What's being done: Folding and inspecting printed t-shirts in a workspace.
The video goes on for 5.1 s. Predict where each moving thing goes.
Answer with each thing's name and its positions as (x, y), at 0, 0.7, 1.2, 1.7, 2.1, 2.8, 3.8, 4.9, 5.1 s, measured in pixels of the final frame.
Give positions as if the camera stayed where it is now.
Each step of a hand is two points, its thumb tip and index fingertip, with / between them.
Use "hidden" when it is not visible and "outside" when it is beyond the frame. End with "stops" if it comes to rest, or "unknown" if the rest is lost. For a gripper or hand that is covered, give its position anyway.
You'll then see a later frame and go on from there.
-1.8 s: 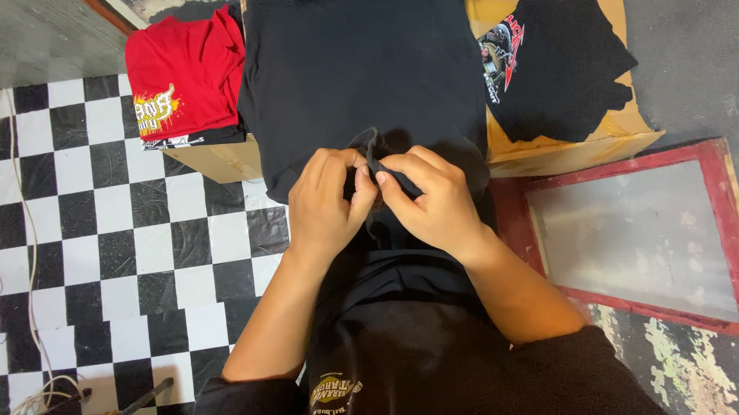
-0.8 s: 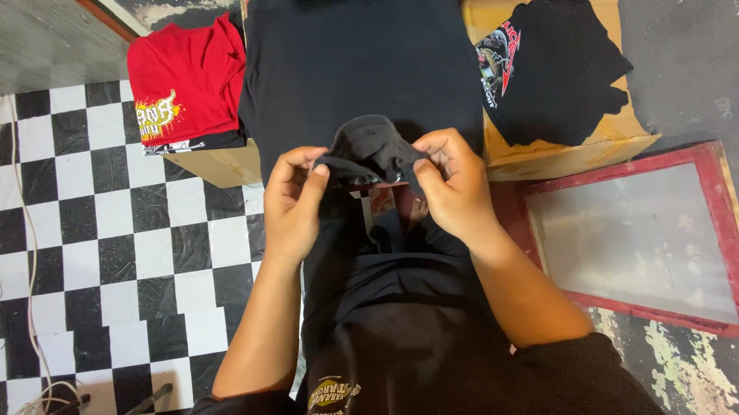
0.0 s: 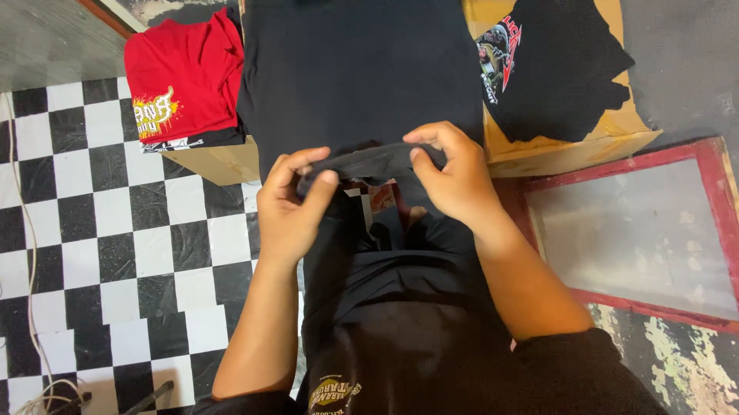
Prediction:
left hand: (325, 173)/(327, 153) (373, 180)/(365, 161) (373, 176)/(370, 161) (373, 173)/(368, 161) (336, 159)/(331, 153) (360, 186)/(352, 157) (358, 180)/(356, 169) (385, 189)/(377, 176) (384, 188)/(374, 176)
right hand: (412, 150)/(411, 138) (391, 172)/(391, 163) (387, 182)/(388, 170) (401, 162)/(404, 160) (395, 189)/(394, 174) (422, 163)/(427, 155) (408, 163)/(410, 169) (382, 196)/(398, 191) (382, 198)/(396, 193)

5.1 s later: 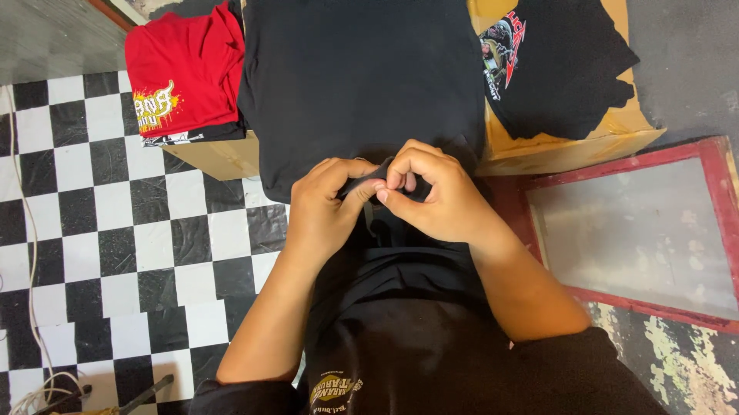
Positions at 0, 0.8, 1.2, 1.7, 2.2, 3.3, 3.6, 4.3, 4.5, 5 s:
left hand: (382, 182)/(372, 170) (372, 180)/(373, 173) (365, 184)/(368, 174) (360, 180)/(361, 172) (362, 181)/(365, 172) (294, 149)/(305, 148) (254, 129)/(252, 136) (254, 137)/(250, 133) (250, 90)/(217, 66) (358, 189)/(351, 170)
right hand: (380, 193)/(395, 187) (388, 172)/(385, 172) (391, 184)/(392, 178) (405, 169)/(403, 162) (407, 165)/(401, 164) (425, 166)/(434, 153) (443, 178)/(446, 150) (471, 132)/(471, 116) (464, 67)/(476, 31) (404, 173)/(400, 154)

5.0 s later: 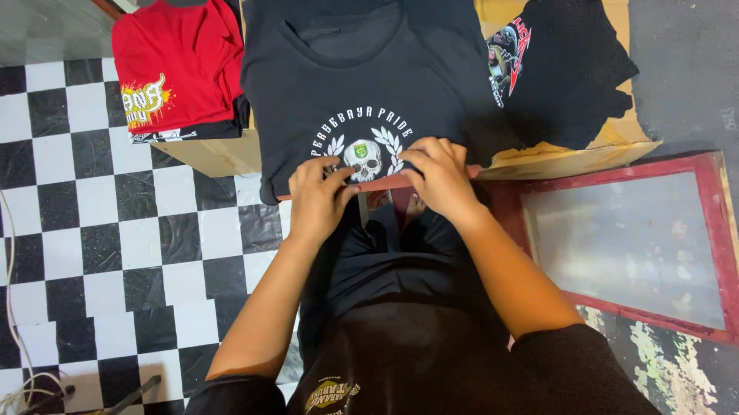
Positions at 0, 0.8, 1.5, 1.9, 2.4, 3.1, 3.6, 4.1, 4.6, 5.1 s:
black t-shirt with white skull and laurel print: (365, 98) (364, 109) (367, 132) (372, 130) stops
left hand: (357, 191)/(351, 172) (344, 175)/(336, 168) (376, 198)/(372, 188) (380, 198)/(378, 184) (383, 200)/(383, 188) (378, 200)/(376, 190) (375, 199)/(371, 187) (362, 190)/(358, 177) (361, 192)/(358, 181) (367, 199)/(365, 187)
right hand: (404, 176)/(401, 157) (357, 187)/(367, 160) (400, 196)/(402, 188) (403, 196)/(408, 186) (394, 197)/(399, 187) (400, 195)/(403, 184) (405, 191)/(410, 173) (407, 191)/(415, 183) (394, 200)/(398, 186) (400, 200)/(400, 188)

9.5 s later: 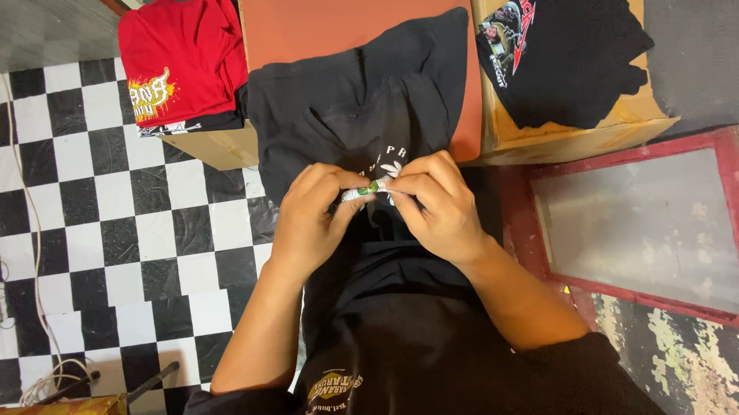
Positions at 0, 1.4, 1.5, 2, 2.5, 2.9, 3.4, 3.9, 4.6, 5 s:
black t-shirt with white skull and laurel print: (359, 115) (361, 120) (362, 121) (362, 120) (362, 121) (361, 126) (363, 143) (363, 147) (372, 152) (372, 150)
left hand: (366, 198)/(361, 185) (368, 190)/(369, 180) (369, 190)/(370, 180) (371, 190)/(371, 183) (368, 188)/(368, 179) (390, 208)/(384, 197) (336, 210)/(336, 199) (340, 238)/(347, 207) (315, 172)/(313, 172) (339, 175)/(330, 177)
right hand: (390, 189)/(395, 184) (386, 196)/(394, 187) (389, 194)/(393, 187) (383, 198)/(388, 188) (381, 206)/(384, 188) (397, 198)/(392, 179) (422, 249)/(411, 222) (404, 128)/(404, 122) (454, 155)/(456, 136) (425, 177)/(427, 166)

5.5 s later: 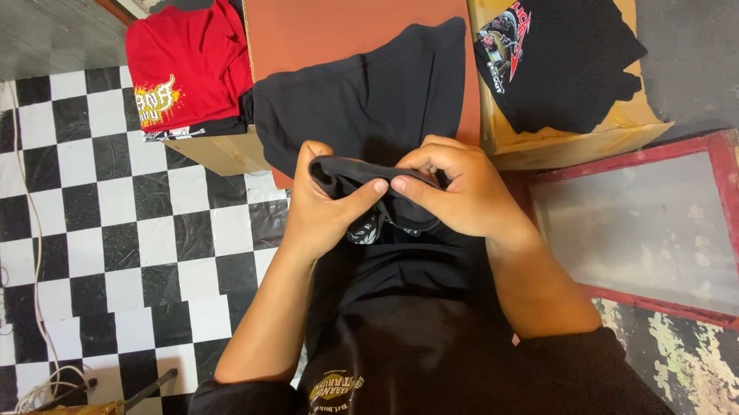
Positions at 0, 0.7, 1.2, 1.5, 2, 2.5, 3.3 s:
black t-shirt with white skull and laurel print: (367, 141) (366, 139) (364, 141) (367, 149) (363, 140) (363, 146) (363, 207)
left hand: (380, 181)/(337, 166) (378, 189)/(339, 166) (325, 177)/(311, 170) (311, 187)/(280, 163) (271, 142)/(248, 132) (293, 163)/(280, 137) (263, 211)/(261, 191)
right hand: (396, 187)/(399, 176) (403, 171)/(402, 178) (392, 219)/(395, 188) (429, 173)/(439, 167) (442, 120)/(448, 108) (426, 134)/(419, 105) (482, 186)/(474, 167)

